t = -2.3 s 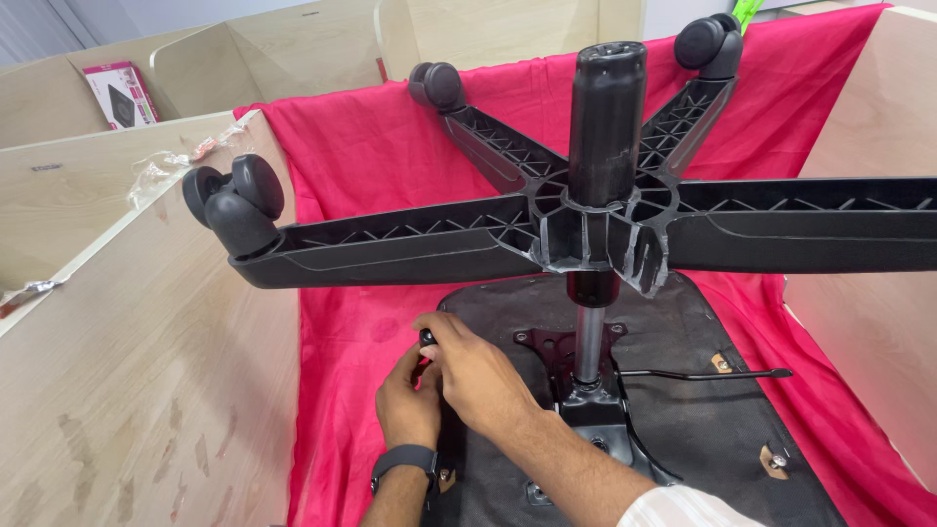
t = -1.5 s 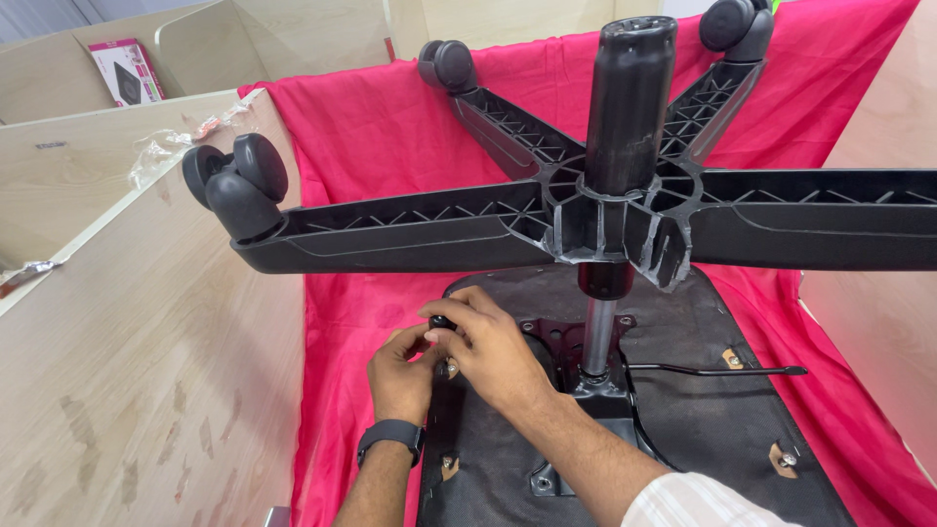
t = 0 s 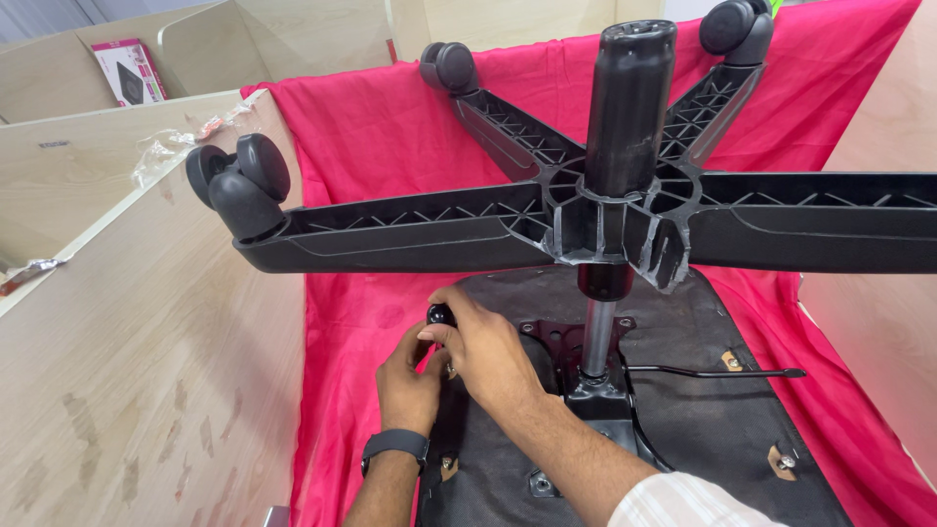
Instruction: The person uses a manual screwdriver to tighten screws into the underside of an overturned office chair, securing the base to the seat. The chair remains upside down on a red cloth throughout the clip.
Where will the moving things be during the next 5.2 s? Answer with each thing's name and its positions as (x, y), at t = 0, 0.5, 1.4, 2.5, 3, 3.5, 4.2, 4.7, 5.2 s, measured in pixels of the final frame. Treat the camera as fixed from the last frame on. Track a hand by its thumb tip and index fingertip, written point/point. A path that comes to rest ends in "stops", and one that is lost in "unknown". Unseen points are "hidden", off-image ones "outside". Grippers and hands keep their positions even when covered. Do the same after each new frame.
black-handled screwdriver: (441, 322) (430, 340) (442, 326) (442, 334) (446, 319) (439, 326) (442, 325) (453, 321) (439, 323)
left hand: (445, 346)/(432, 317) (437, 354)/(435, 339) (440, 354)/(448, 347) (444, 355)/(440, 347) (444, 345)/(453, 357) (441, 347)/(448, 348) (441, 349)/(451, 342) (455, 354)/(457, 348) (446, 355)/(443, 337)
right hand: (424, 329)/(437, 305) (436, 340)/(413, 307) (430, 337)/(446, 316) (427, 338)/(450, 317) (415, 329)/(456, 287) (428, 341)/(437, 320) (419, 328)/(446, 311) (437, 327)/(457, 320) (423, 330)/(442, 301)

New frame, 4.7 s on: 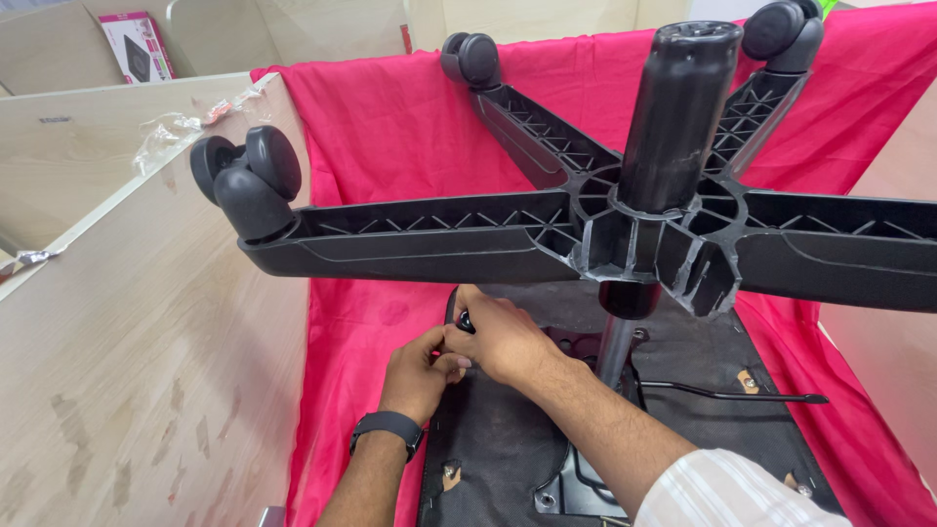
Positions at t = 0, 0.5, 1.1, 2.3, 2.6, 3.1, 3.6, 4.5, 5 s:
black-handled screwdriver: (464, 325) (449, 326) (441, 342) (433, 350) (439, 341) (446, 347) (441, 351) stops
left hand: (464, 360)/(466, 353) (454, 360)/(452, 340) (452, 352)/(458, 344) (452, 352)/(450, 338) (462, 355)/(452, 343) (461, 354)/(463, 344) (466, 355)/(457, 348) (447, 350)/(452, 345) (460, 358)/(452, 338)
right hand: (447, 332)/(468, 325) (433, 334)/(454, 304) (441, 318)/(451, 316) (434, 334)/(444, 322) (442, 335)/(448, 319) (434, 324)/(471, 292) (444, 332)/(458, 309) (422, 340)/(457, 316) (445, 360)/(449, 330)

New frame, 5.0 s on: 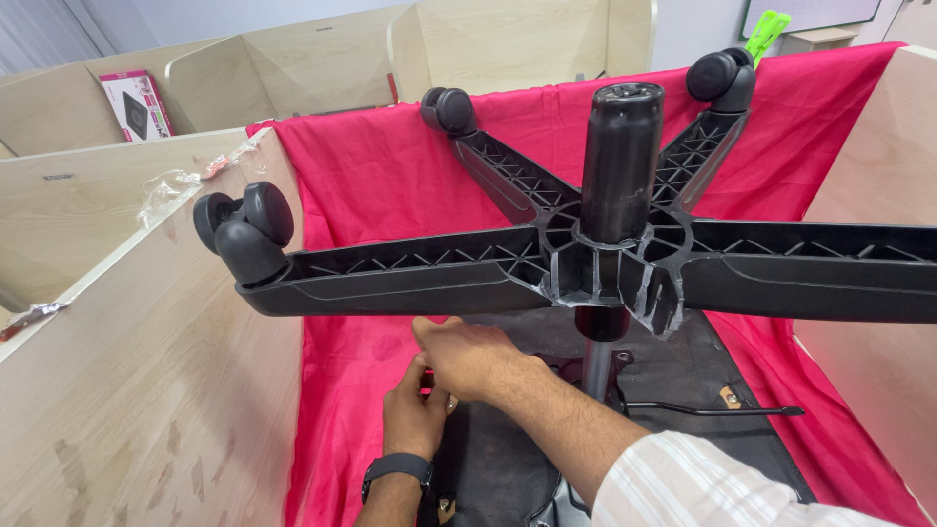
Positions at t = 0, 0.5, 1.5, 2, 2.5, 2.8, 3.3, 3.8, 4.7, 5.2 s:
left hand: (451, 383)/(444, 365) (444, 378)/(443, 353) (449, 375)/(437, 349) (444, 380)/(441, 370) (434, 385)/(430, 377) (442, 398)/(431, 376) (452, 390)/(443, 383) (452, 385)/(451, 392) (453, 372)/(452, 354) (443, 368)/(443, 350)
right hand: (436, 386)/(439, 357) (422, 341)/(466, 334) (423, 350)/(442, 331) (435, 391)/(429, 363) (411, 374)/(431, 354) (417, 393)/(418, 366) (432, 377)/(456, 354) (438, 371)/(450, 342) (432, 369)/(438, 347) (435, 373)/(439, 354)

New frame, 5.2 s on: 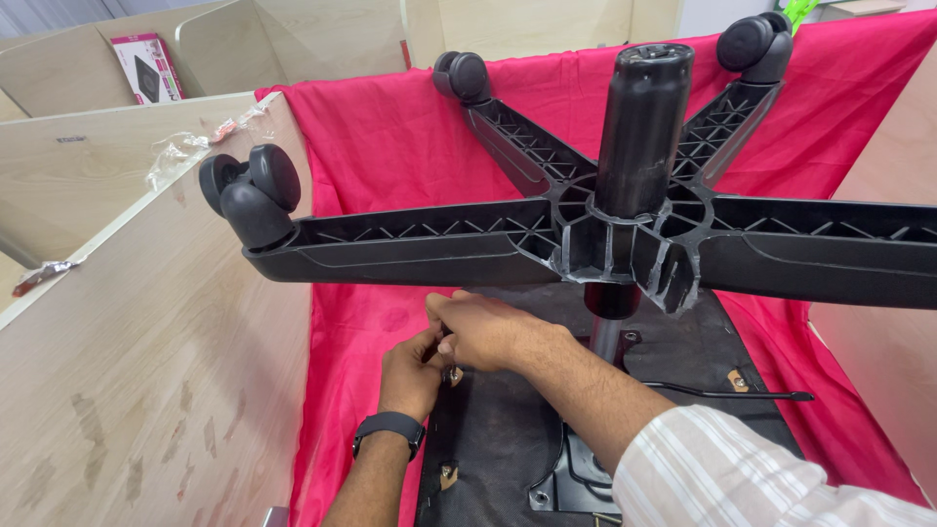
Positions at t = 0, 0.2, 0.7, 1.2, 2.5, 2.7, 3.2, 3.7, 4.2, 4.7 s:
left hand: (450, 346)/(450, 328) (452, 351)/(461, 348) (463, 351)/(461, 341) (464, 352)/(454, 345) (460, 358)/(459, 344) (453, 359)/(453, 346) (449, 359)/(452, 340) (461, 356)/(451, 351) (446, 351)/(444, 346) (448, 352)/(447, 355)
right hand: (443, 350)/(446, 331) (435, 326)/(454, 310) (446, 328)/(454, 317) (457, 357)/(454, 333) (446, 322)/(462, 318) (444, 336)/(444, 326) (422, 325)/(443, 318) (452, 348)/(446, 325) (418, 319)/(455, 335) (404, 313)/(437, 312)

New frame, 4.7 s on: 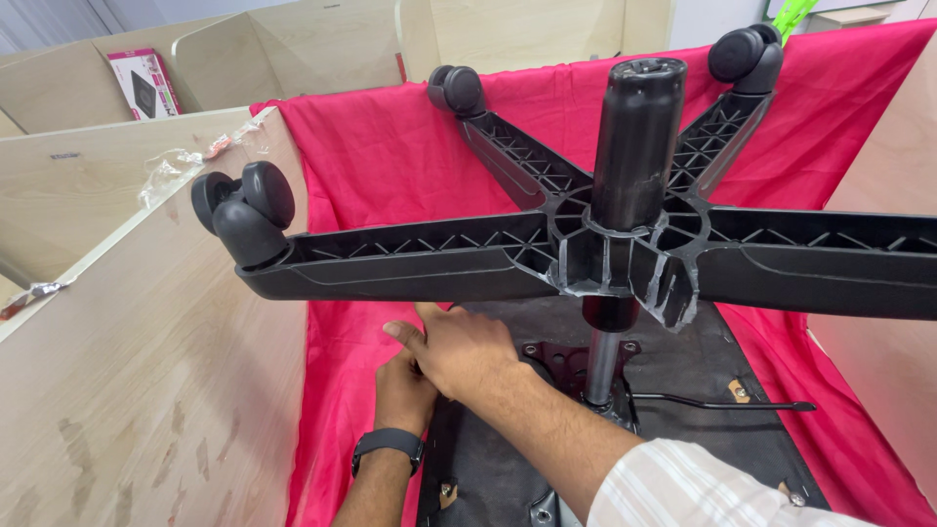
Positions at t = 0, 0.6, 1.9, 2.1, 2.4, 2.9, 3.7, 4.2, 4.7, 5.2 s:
black-handled screwdriver: (426, 368) (430, 369) (425, 336) (437, 343) (443, 353) (438, 355) (462, 367) (464, 369) (464, 379) (469, 425)
left hand: (440, 366)/(440, 369) (446, 365)/(445, 354) (442, 367)/(435, 358) (446, 372)/(448, 351) (445, 375)/(450, 359) (432, 409)/(424, 408) (465, 417)/(445, 385) (461, 416)/(446, 386) (450, 478)/(445, 434) (439, 494)/(433, 476)
right hand: (395, 329)/(429, 326) (431, 342)/(440, 317) (417, 348)/(424, 335) (436, 365)/(433, 338) (446, 379)/(439, 343) (452, 369)/(439, 362) (473, 365)/(479, 350) (482, 368)/(473, 363) (456, 393)/(465, 354) (445, 420)/(467, 400)

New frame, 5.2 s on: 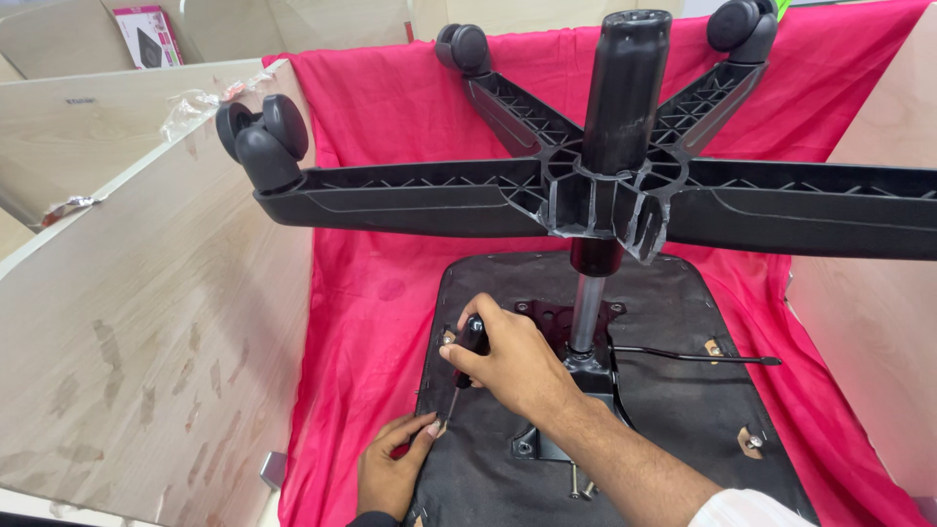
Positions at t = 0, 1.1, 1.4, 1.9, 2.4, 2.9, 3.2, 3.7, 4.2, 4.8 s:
black-handled screwdriver: (466, 356) (454, 366) (452, 367) (414, 368) (397, 360) (405, 363) (413, 389) (415, 367) (417, 344) (401, 351)
left hand: (434, 429)/(430, 415) (433, 425)/(432, 410) (436, 427)/(433, 411) (439, 428)/(427, 417) (433, 414)/(432, 400) (437, 410)/(431, 392) (427, 390)/(415, 372) (434, 373)/(409, 356) (437, 371)/(418, 363) (420, 379)/(405, 362)
right hand: (444, 349)/(465, 334) (436, 368)/(454, 347) (435, 368)/(452, 352) (407, 388)/(411, 346) (375, 375)/(380, 341) (402, 380)/(397, 373) (385, 363)/(374, 342) (377, 360)/(374, 327) (402, 350)/(395, 325) (388, 361)/(385, 331)

